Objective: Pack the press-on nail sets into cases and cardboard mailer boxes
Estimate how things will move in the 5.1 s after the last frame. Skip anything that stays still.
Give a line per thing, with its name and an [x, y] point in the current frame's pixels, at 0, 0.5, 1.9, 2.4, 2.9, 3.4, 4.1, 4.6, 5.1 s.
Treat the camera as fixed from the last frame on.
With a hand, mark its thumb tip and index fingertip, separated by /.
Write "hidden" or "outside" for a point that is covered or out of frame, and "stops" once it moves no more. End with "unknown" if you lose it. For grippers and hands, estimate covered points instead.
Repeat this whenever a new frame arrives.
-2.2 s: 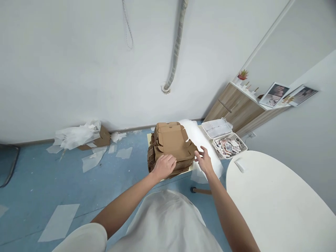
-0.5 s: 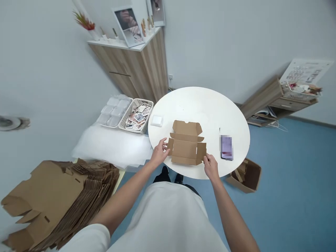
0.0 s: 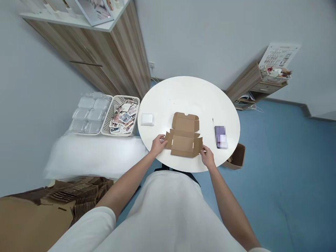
brown cardboard mailer box: [184, 139] [184, 138] [183, 140] [181, 143] [179, 144] stops
left hand: [166, 142]/[164, 136] [173, 150]/[170, 137] [175, 154]/[180, 137] [172, 160]/[174, 140] [161, 151]/[160, 143] [170, 150]/[167, 144] [165, 152]/[165, 146] [168, 163]/[169, 140] [170, 163]/[170, 140]
right hand: [202, 151]/[200, 145] [201, 146]/[206, 140] [196, 137]/[196, 134] [184, 160]/[186, 143] [184, 161]/[185, 143] [183, 162]/[184, 143] [181, 166]/[182, 145] [182, 165]/[182, 144] [201, 152]/[200, 149]

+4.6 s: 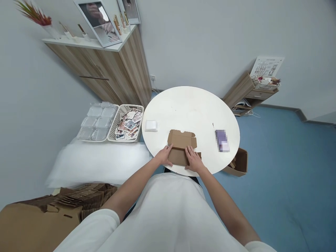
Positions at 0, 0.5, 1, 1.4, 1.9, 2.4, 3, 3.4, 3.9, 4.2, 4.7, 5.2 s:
brown cardboard mailer box: [181, 150] [182, 148] [182, 148] [182, 146] [186, 144] [193, 139] stops
white foam-wrapped nail case: [151, 125] [151, 125] [151, 125] [151, 125] [151, 125] [151, 125] [151, 125] [151, 125] [151, 125] [151, 125] [156, 132] [175, 140]
left hand: [172, 167]/[173, 144] [175, 166]/[174, 144] [175, 167]/[174, 145] [177, 167]/[175, 145] [181, 162]/[175, 146] [186, 154]/[185, 144] [184, 159]/[177, 147] [172, 154]/[168, 145] [151, 137]/[145, 129] [152, 135]/[145, 126] [152, 135]/[151, 133] [169, 140]/[167, 138]
right hand: [186, 169]/[185, 148] [204, 155]/[203, 153] [193, 156]/[194, 154] [195, 157]/[194, 154] [196, 156]/[197, 150] [203, 154]/[203, 147] [202, 156]/[204, 148] [202, 153]/[206, 145] [164, 138]/[165, 136] [157, 130]/[161, 127] [158, 133]/[161, 133] [180, 141]/[181, 140]

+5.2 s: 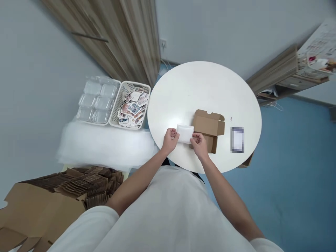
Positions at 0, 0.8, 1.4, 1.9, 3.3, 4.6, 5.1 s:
brown cardboard mailer box: [208, 132] [208, 132] [208, 132] [208, 132] [207, 145] stops
white foam-wrapped nail case: [185, 134] [203, 141] [204, 142] [204, 142] hidden hidden hidden
left hand: [178, 134]/[176, 131] [200, 148]/[201, 139] [197, 145]/[196, 137] [194, 121]/[191, 122] [200, 141]/[198, 139] [197, 153]/[197, 140] [198, 143]/[196, 134]
right hand: [191, 138]/[193, 135] [208, 149]/[207, 142] [215, 150]/[214, 143] [228, 131]/[222, 131] [224, 147]/[218, 141] [217, 159]/[220, 145] [226, 143]/[219, 138]

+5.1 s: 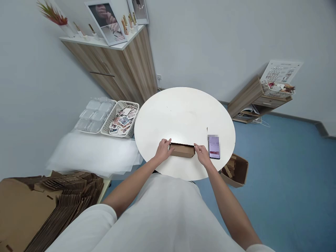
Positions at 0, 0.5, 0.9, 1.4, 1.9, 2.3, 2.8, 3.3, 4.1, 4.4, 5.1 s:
brown cardboard mailer box: [183, 150] [183, 151] [182, 151] [182, 153] [182, 153] [181, 152] [179, 154] [167, 145] [184, 138] [228, 158] [275, 177]
left hand: [173, 148]/[173, 140] [173, 150]/[174, 143] [170, 144]/[173, 146] [171, 148]/[171, 144] [171, 152]/[171, 148] [171, 155]/[170, 149] [169, 156]/[165, 149] [158, 148]/[156, 141] [173, 137]/[173, 129] [219, 158]/[219, 146] [273, 177]/[268, 165]
right hand: [196, 146]/[194, 144] [195, 148]/[194, 145] [197, 149]/[193, 147] [196, 152]/[194, 148] [194, 155]/[193, 150] [193, 157]/[193, 151] [188, 160]/[193, 153] [171, 151]/[178, 145] [189, 149]/[194, 148] [236, 173]/[240, 171] [277, 188]/[287, 191]

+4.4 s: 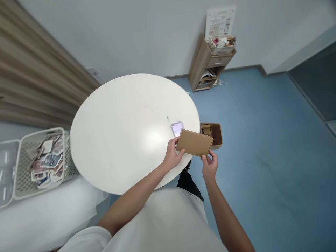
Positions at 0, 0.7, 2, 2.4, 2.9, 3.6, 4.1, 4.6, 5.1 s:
brown cardboard mailer box: [195, 143] [241, 132] hidden hidden hidden hidden hidden hidden hidden
blue press-on nail set card: [51, 160] [51, 160] [51, 160] [51, 160] [51, 160] [51, 160] [51, 160] [45, 166] [45, 169]
left hand: [184, 150]/[181, 137] [237, 135]/[231, 126] [118, 199]/[118, 189] [85, 201]/[83, 193] [45, 188]/[44, 181] [49, 175]/[43, 167] [47, 176]/[42, 168] [44, 177]/[35, 169] [37, 178]/[30, 172]
right hand: [205, 155]/[209, 150] [242, 143]/[249, 140] [130, 185]/[130, 178] [104, 187]/[103, 182] [61, 177]/[63, 172] [52, 172]/[55, 163] [48, 173]/[54, 163] [40, 177]/[46, 164] [45, 171]/[50, 161]

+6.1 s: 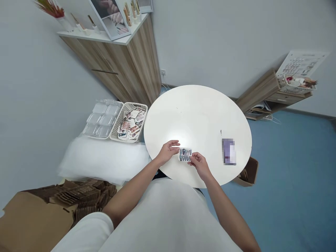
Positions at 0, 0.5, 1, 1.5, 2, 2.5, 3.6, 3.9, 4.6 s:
blue press-on nail set card: [185, 155] [189, 159] [175, 154] [159, 150] [155, 143] [156, 141] [154, 138] [152, 135] [152, 132]
left hand: [179, 149]/[179, 143] [183, 158]/[182, 157] [169, 155]/[170, 145] [156, 157]/[156, 144] [152, 149]/[152, 138] [150, 146]/[153, 139] [152, 150]/[153, 143] [150, 145]/[151, 139] [151, 144]/[150, 136]
right hand: [191, 157]/[192, 157] [195, 163]/[196, 164] [180, 158]/[181, 157] [163, 153]/[166, 145] [159, 150]/[161, 141] [158, 147]/[161, 141] [153, 153]/[156, 145] [153, 148]/[155, 141] [153, 146]/[154, 138]

